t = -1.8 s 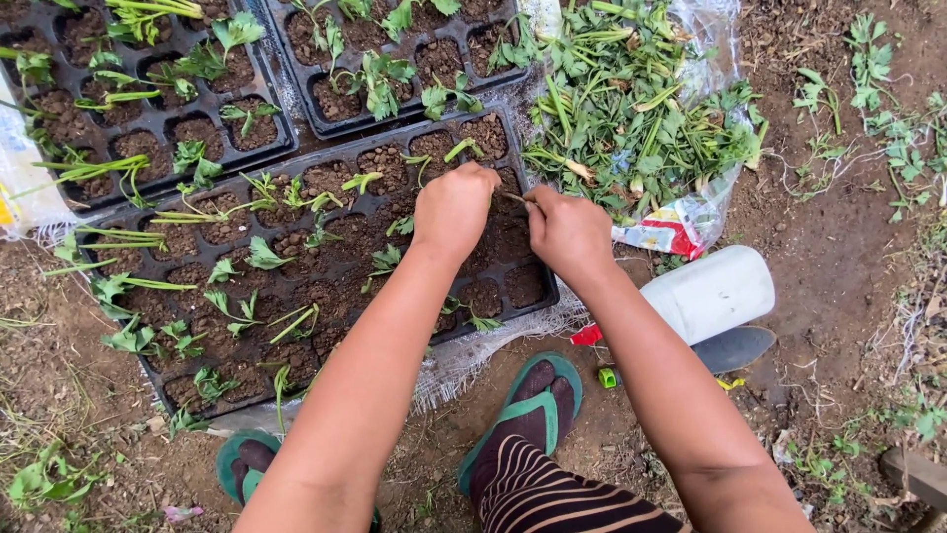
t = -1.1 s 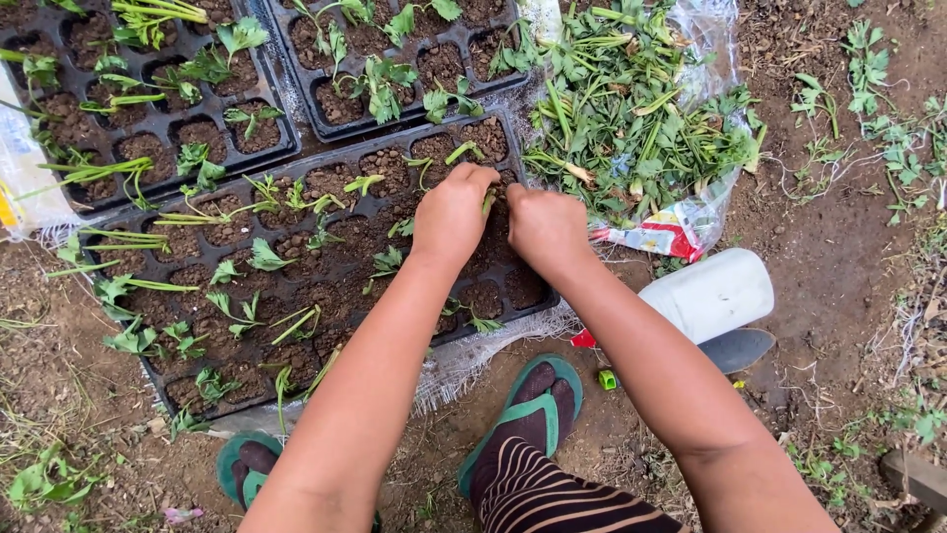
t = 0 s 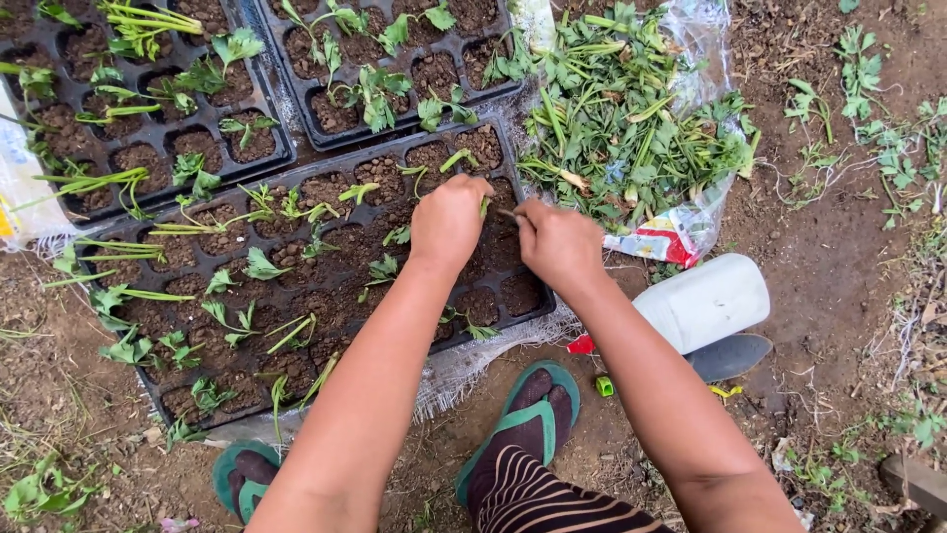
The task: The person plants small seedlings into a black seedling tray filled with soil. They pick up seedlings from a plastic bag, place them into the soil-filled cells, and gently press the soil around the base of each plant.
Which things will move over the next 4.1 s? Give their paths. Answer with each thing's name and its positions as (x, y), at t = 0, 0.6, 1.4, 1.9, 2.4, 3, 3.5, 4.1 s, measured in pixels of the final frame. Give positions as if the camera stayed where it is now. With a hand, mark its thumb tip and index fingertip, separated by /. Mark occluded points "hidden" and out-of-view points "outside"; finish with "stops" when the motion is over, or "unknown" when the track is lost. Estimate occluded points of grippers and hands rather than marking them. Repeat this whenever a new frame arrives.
thin wooden stick: (509, 213) (717, 174) (656, 119) (600, 183) (535, 259) (519, 252) stops
small thin-stemmed seedling: hidden hidden (642, 132) (549, 245) (478, 246) (499, 271) (503, 261) (500, 250)
left hand: (480, 202)/(486, 193) (507, 222)/(502, 171) (585, 300)/(596, 288) (549, 256)/(542, 234) (480, 251)/(478, 232) (488, 269)/(498, 260) (502, 245)/(498, 251) (496, 243)/(491, 244)
right hand: (520, 224)/(519, 220) (698, 176)/(707, 160) (652, 124)/(650, 120) (564, 282)/(558, 250) (548, 272)/(546, 242) (530, 265)/(527, 256) (534, 266)/(533, 260) (545, 265)/(542, 257)

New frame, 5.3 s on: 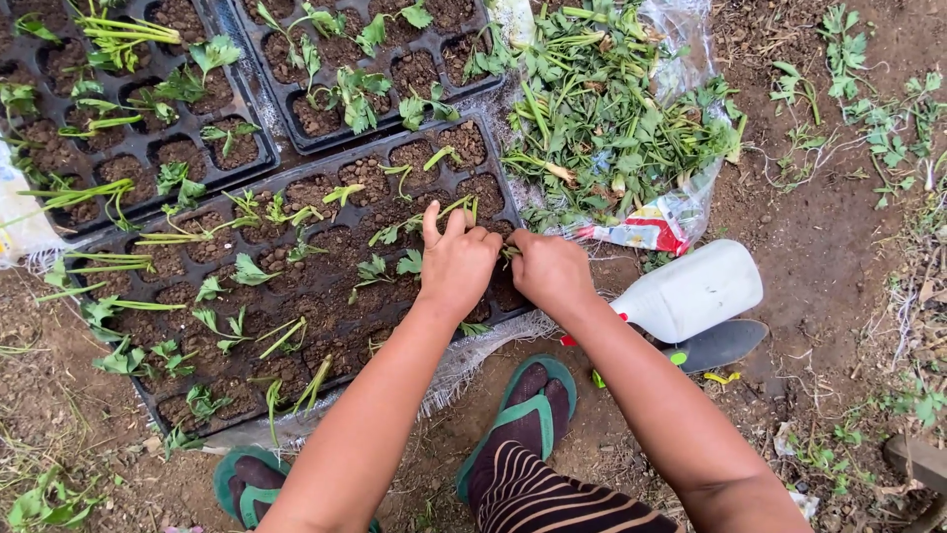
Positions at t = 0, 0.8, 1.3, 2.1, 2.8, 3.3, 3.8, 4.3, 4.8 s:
thin wooden stick: (509, 247) (510, 247) (696, 194) (774, 183) (553, 272) (520, 291) (522, 297) hidden hidden
small thin-stemmed seedling: (505, 253) (492, 243) (492, 230) stops
small leafy seedling: hidden hidden hidden (748, 157) (498, 265) (497, 268) (515, 275) stops
left hand: (492, 255)/(488, 247) (483, 234)/(477, 236) (477, 253)/(477, 240) (541, 299)/(551, 286) (487, 287)/(492, 270) (495, 294)/(490, 271) (496, 297)/(498, 278) stops
right hand: (520, 255)/(521, 256) (527, 260)/(523, 254) (698, 190)/(687, 178) (735, 186)/(734, 173) (575, 290)/(556, 273) (532, 301)/(531, 297) (535, 307)/(534, 304) (532, 299)/(530, 295) (528, 296)/(530, 295)

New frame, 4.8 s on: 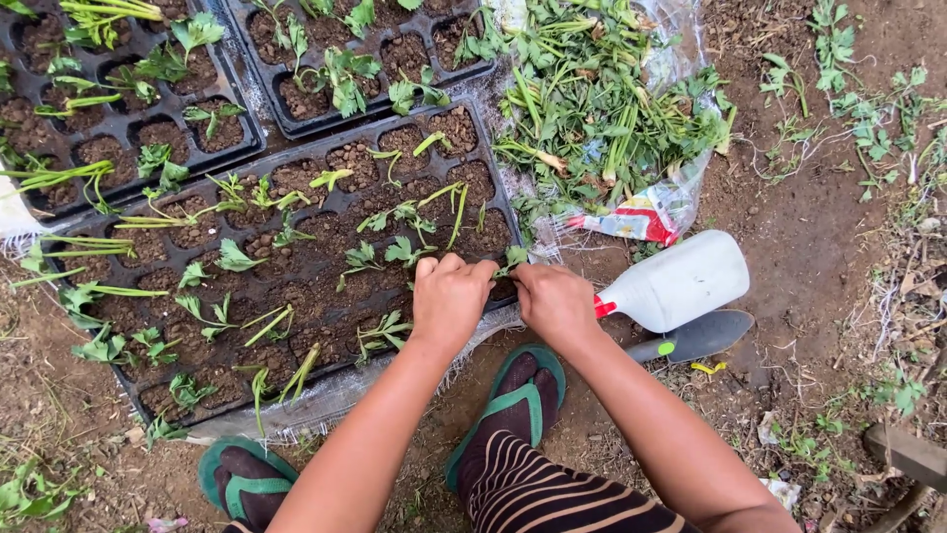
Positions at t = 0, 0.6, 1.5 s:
small leafy seedling: (511, 261) (514, 257) (459, 337)
left hand: (489, 288)/(490, 270) (490, 284)/(491, 270) outside/(469, 517)
right hand: (520, 285)/(521, 284) (537, 296)/(536, 293) (618, 344)/(602, 301)

